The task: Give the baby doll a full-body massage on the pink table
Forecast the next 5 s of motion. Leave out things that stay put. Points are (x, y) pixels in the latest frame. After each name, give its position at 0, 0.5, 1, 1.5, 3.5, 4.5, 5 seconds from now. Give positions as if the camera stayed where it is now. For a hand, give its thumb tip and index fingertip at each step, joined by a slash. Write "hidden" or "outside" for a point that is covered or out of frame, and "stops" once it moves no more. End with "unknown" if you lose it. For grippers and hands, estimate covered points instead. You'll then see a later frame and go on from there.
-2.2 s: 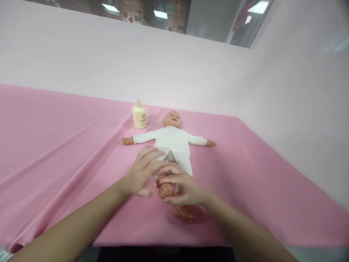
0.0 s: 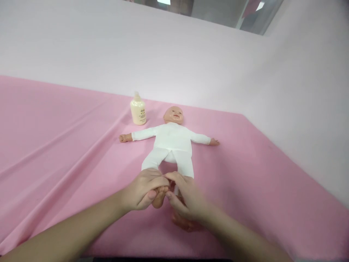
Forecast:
left hand: (156, 196)/(167, 192) (161, 194)/(172, 190) (162, 217)/(173, 182) (162, 220)/(175, 181) (168, 192)/(175, 175) (174, 205)/(168, 197) (170, 223)/(171, 197)
right hand: (165, 193)/(163, 183) (165, 196)/(160, 175) (154, 206)/(158, 169) (150, 222)/(160, 203) (165, 198)/(176, 197) (157, 220)/(178, 204) (163, 218)/(178, 197)

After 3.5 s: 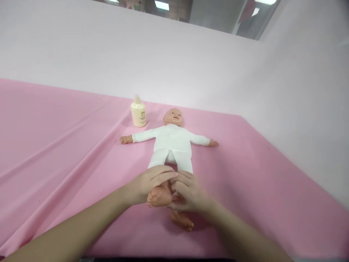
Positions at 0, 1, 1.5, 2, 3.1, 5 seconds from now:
left hand: (168, 192)/(175, 176) (174, 205)/(168, 197) (170, 223)/(171, 198) (163, 213)/(166, 204) (171, 209)/(163, 214) unknown
right hand: (165, 198)/(176, 197) (158, 220)/(178, 204) (164, 218)/(178, 198) (173, 203)/(177, 197) (180, 186)/(181, 190) (161, 209)/(155, 183)

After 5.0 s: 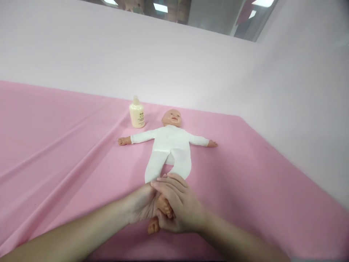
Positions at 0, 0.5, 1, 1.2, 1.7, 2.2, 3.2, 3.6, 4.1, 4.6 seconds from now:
baby doll in white onesie: (171, 147) (171, 148) (172, 148) (171, 148) (172, 147) (172, 148) (175, 148) (178, 150) (182, 153) (183, 155)
right hand: (159, 211)/(153, 185) (166, 195)/(163, 179) (170, 197)/(171, 197) (169, 197)/(174, 202) (171, 201)/(159, 185) (168, 201)/(161, 185) (169, 205)/(164, 205) (168, 199)/(149, 191) (177, 195)/(172, 217) (168, 191)/(173, 215)

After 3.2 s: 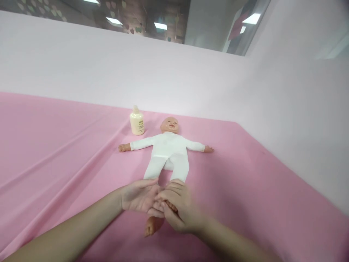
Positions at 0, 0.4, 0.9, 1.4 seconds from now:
baby doll in white onesie: (170, 153) (172, 155) (175, 157) (176, 159)
left hand: (158, 176)/(164, 200) (153, 178)/(166, 208) (147, 181)/(162, 205) (146, 180)/(163, 211)
right hand: (163, 205)/(159, 206) (163, 200)/(145, 192) (169, 195)/(166, 217) (162, 191)/(166, 216)

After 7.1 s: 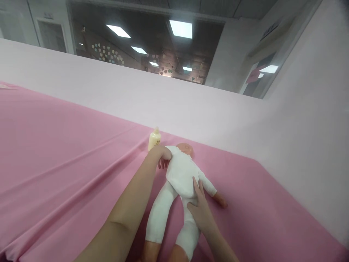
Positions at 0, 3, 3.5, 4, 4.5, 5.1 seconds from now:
baby doll in white onesie: (182, 179) (179, 183) stops
left hand: (169, 136)/(171, 140) (198, 165)/(198, 162) (192, 170)/(192, 157) (182, 166)/(185, 155) (180, 177)/(185, 168) (179, 183)/(186, 181)

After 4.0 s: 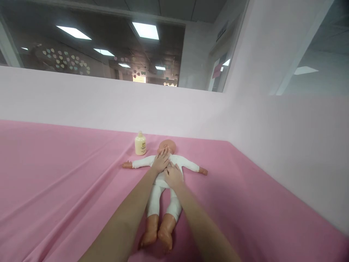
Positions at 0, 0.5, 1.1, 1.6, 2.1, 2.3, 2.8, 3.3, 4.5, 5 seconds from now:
left hand: (169, 159)/(170, 150) (168, 169)/(171, 160) (168, 173)/(174, 170) (167, 169)/(173, 168) (166, 168)/(170, 160) (167, 173)/(176, 164) (166, 165)/(168, 157) (163, 163)/(155, 157) (164, 171)/(164, 172) unknown
right hand: (167, 170)/(163, 168) (170, 167)/(172, 156) (160, 164)/(157, 159) (166, 162)/(168, 155) (168, 171)/(171, 162) (167, 175)/(165, 167) (167, 176)/(162, 174) (169, 173)/(168, 163) unknown

